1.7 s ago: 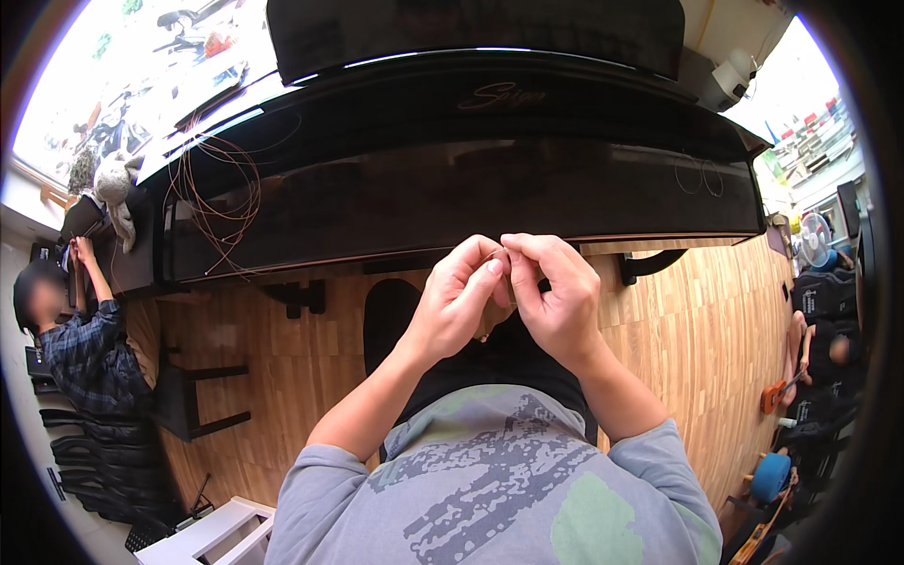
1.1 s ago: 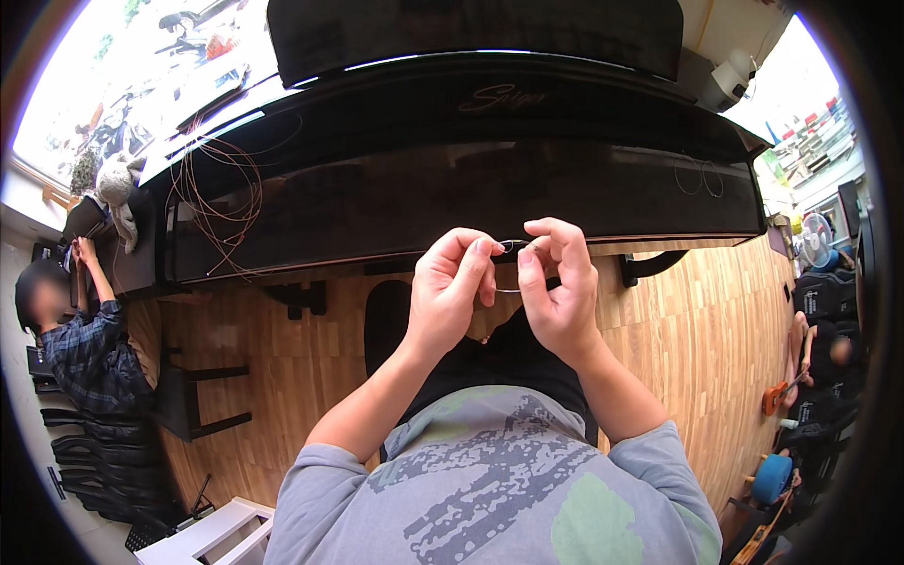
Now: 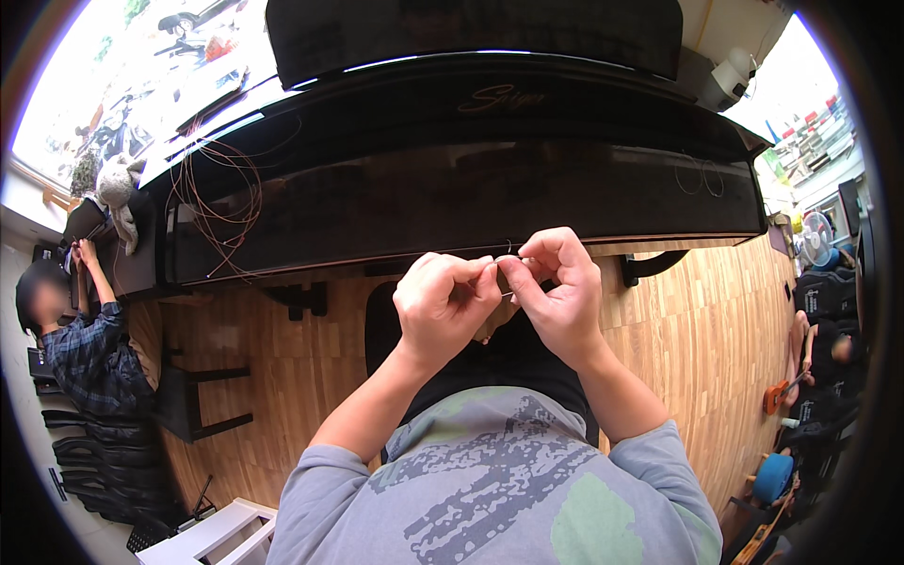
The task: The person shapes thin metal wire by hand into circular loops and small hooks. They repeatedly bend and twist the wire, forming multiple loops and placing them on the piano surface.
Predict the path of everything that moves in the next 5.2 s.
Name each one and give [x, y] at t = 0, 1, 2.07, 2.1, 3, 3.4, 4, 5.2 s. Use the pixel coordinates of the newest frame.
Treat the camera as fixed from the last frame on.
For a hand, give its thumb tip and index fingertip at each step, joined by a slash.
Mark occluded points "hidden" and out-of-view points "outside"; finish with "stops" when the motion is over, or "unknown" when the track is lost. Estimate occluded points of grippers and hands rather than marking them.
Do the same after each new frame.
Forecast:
thin silver wire coil: [506, 275] [516, 288] [504, 271] [504, 271] [505, 266] [502, 273] [495, 252] [495, 265]
left hand: [487, 268]/[479, 270] [498, 270]/[508, 269] [496, 265]/[491, 269] [496, 267]/[488, 270] [492, 256]/[500, 241] [492, 268]/[500, 239] [469, 236]/[479, 232] [456, 218]/[476, 247]
right hand: [508, 261]/[524, 254] [518, 261]/[516, 256] [519, 253]/[517, 246] [520, 253]/[517, 246] [521, 250]/[518, 243] [519, 249]/[516, 243] [548, 212]/[527, 214] [530, 243]/[513, 236]

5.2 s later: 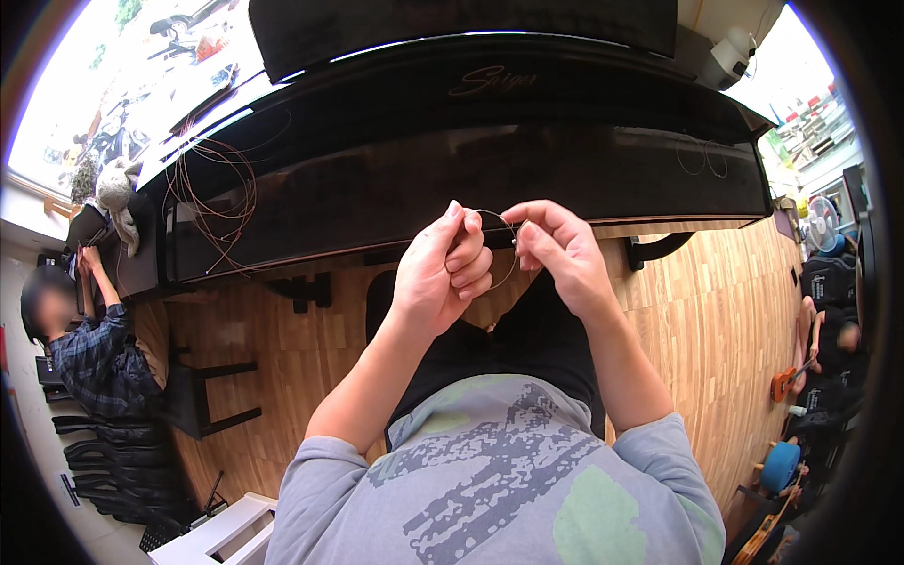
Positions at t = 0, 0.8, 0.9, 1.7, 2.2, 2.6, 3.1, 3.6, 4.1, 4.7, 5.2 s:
thin silver wire coil: [492, 250] [498, 265] [498, 267] [620, 145] [653, 137] [658, 142] [659, 155] stops
thin silver wire with ball end: [263, 143] [263, 143] [263, 143] [263, 143] [263, 143] [263, 143] [263, 143] [263, 143] [252, 154] [241, 150] [238, 145]
left hand: [446, 203]/[468, 231] [464, 212]/[477, 249] [465, 212]/[477, 251] [463, 203]/[457, 189] [486, 201]/[478, 177] [488, 201]/[482, 178] [631, 200]/[623, 199] [335, 193]/[356, 198] [277, 220]/[286, 214] [255, 149]/[278, 137] [289, 189]/[311, 195]
right hand: [524, 226]/[506, 219] [526, 236]/[510, 231] [525, 241]/[511, 240] [630, 165]/[632, 166] [662, 162]/[663, 157] [663, 167]/[664, 159] [667, 172]/[667, 165] [471, 219]/[481, 225] [277, 153]/[276, 146] [328, 225]/[328, 228] [268, 152]/[269, 169]

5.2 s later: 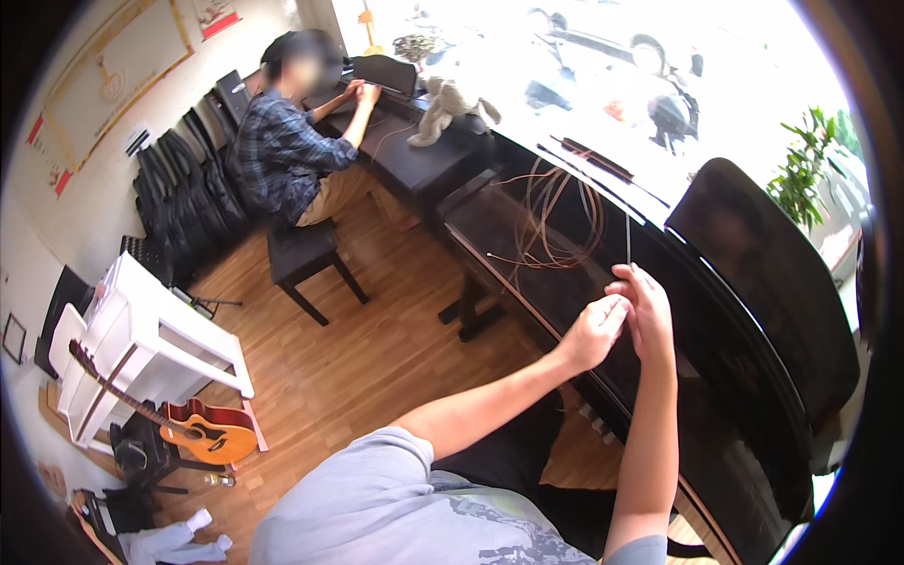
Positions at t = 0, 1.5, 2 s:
thin silver wire with ball end: [629, 240] [682, 322] [639, 315]
left hand: [623, 304]/[627, 323] [694, 212]/[704, 200] [661, 203]/[661, 188]
right hand: [633, 266]/[618, 271] [669, 415]/[650, 418] [629, 402]/[616, 406]

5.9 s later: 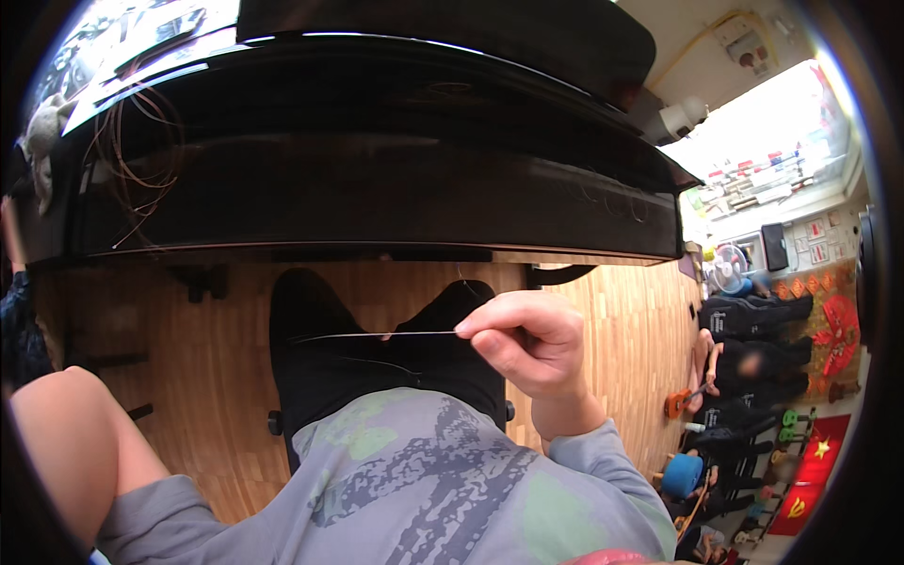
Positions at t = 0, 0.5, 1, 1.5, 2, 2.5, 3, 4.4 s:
thin silver wire with ball end: [395, 333] [367, 353] [372, 350] [463, 282] [441, 142] [435, 169] [424, 222] [452, 230]
right hand: [465, 336]/[461, 330] [456, 348]/[449, 345] [466, 349]/[461, 343] [486, 289]/[481, 287] [515, 259]/[493, 272] [456, 264]/[449, 249] [461, 279]/[451, 253] [480, 228]/[464, 225]

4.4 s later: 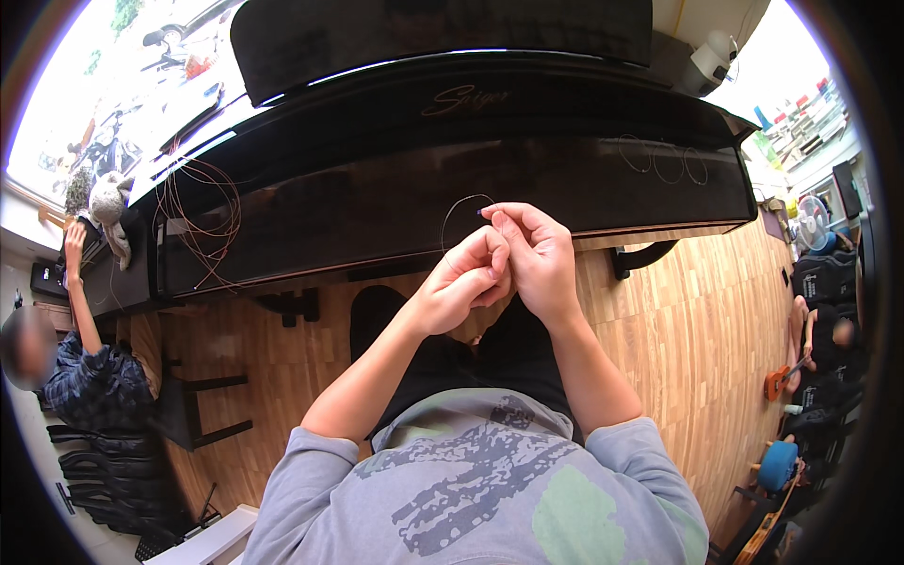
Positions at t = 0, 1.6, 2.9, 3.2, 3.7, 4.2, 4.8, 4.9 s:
thin silver wire with ball end: [472, 226] [498, 242] [481, 214] [477, 233] [492, 244] [502, 232] [488, 230] [499, 233]
left hand: [495, 271]/[493, 271] [502, 275]/[504, 271] [500, 246]/[501, 253] [497, 250]/[498, 260] [502, 257]/[498, 269] [478, 244]/[485, 255] [489, 257]/[505, 271] [491, 258]/[506, 269]
right hand: [502, 217]/[488, 217] [532, 222]/[518, 243] [517, 220]/[508, 212] [508, 242]/[498, 228] [507, 229]/[507, 231] [550, 199]/[543, 222] [543, 200]/[510, 207] [540, 198]/[506, 207]

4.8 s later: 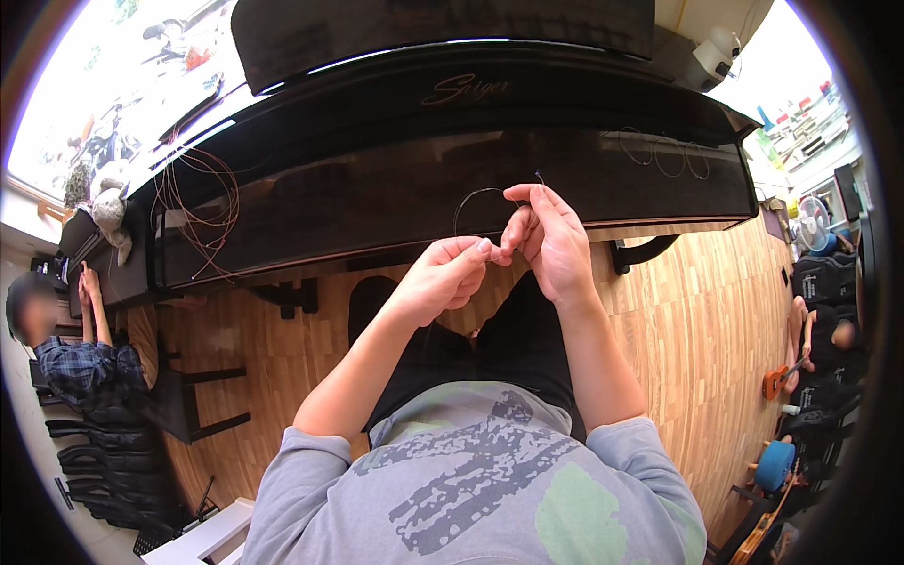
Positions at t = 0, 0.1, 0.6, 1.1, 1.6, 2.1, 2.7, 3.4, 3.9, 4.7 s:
thin silver wire with ball end: [487, 219] [499, 222] [508, 237] [517, 224] [503, 240] [487, 244] [452, 213] [461, 223] [476, 212] [463, 204]
left hand: [488, 246]/[504, 261] [491, 247]/[505, 259] [478, 244]/[493, 242] [523, 255]/[513, 203] [491, 210]/[508, 227] [489, 211]/[490, 227] [429, 174]/[439, 185] [435, 183]/[447, 193] [448, 198]/[459, 208] [459, 205]/[468, 214]
right hand: [543, 189]/[510, 196] [540, 188]/[506, 196] [546, 178]/[523, 175] [517, 207]/[483, 194] [543, 185]/[502, 171] [525, 195]/[498, 174] [473, 279]/[470, 287] [497, 260]/[502, 241] [508, 233]/[520, 203] [499, 215]/[483, 208]

